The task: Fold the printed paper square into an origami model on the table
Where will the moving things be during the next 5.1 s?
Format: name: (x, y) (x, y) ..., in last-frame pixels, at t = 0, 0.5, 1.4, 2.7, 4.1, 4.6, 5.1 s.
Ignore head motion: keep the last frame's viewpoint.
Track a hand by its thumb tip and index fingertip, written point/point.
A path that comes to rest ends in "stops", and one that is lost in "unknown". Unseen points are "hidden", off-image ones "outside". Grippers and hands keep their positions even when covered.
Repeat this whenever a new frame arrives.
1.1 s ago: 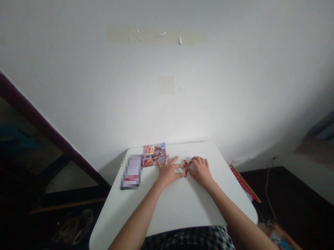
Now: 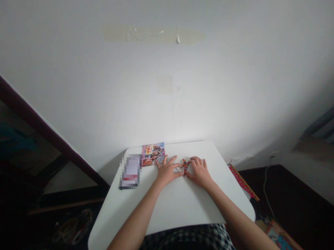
left hand: (183, 175)/(183, 166) (183, 174)/(183, 166) (183, 173)/(184, 165) (185, 176)/(182, 167) (180, 173)/(183, 168) (180, 171)/(182, 169) (180, 168)/(180, 169)
right hand: (187, 171)/(188, 164) (187, 173)/(188, 164) (189, 168)/(188, 162) (187, 166)/(188, 162) (190, 165)/(185, 161) (189, 165)/(186, 164) (186, 173)/(186, 167)

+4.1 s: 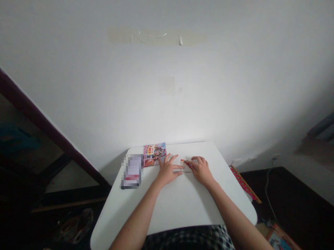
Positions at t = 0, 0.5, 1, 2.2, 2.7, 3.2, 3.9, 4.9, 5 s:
left hand: (182, 174)/(184, 168) (182, 172)/(183, 170) (182, 169)/(182, 170) (182, 168)/(182, 165) (182, 168)/(181, 165) (182, 167)/(181, 165) (182, 167)/(182, 163) (184, 170)/(183, 167) (184, 170)/(183, 167)
right hand: (191, 166)/(186, 162) (190, 166)/(188, 165) (187, 174)/(187, 167) (189, 169)/(186, 169) stops

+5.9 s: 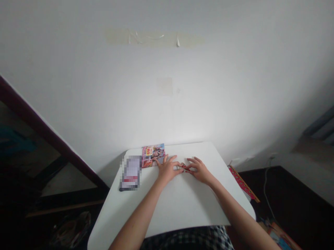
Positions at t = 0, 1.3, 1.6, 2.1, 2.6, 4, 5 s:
right hand: (190, 171)/(185, 169) (187, 170)/(186, 168) (188, 171)/(186, 168) (188, 171)/(186, 169) (187, 170)/(186, 168) (189, 168)/(186, 167) (189, 164)/(187, 161)

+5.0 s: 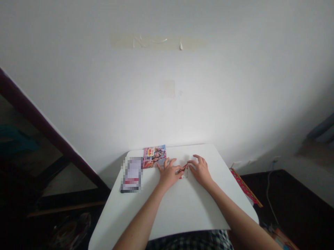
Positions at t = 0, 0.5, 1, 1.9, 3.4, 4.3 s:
right hand: (191, 166)/(188, 163) (188, 166)/(187, 164) (189, 172)/(187, 164) (189, 176)/(186, 170) (187, 170)/(188, 170) (185, 168)/(189, 171)

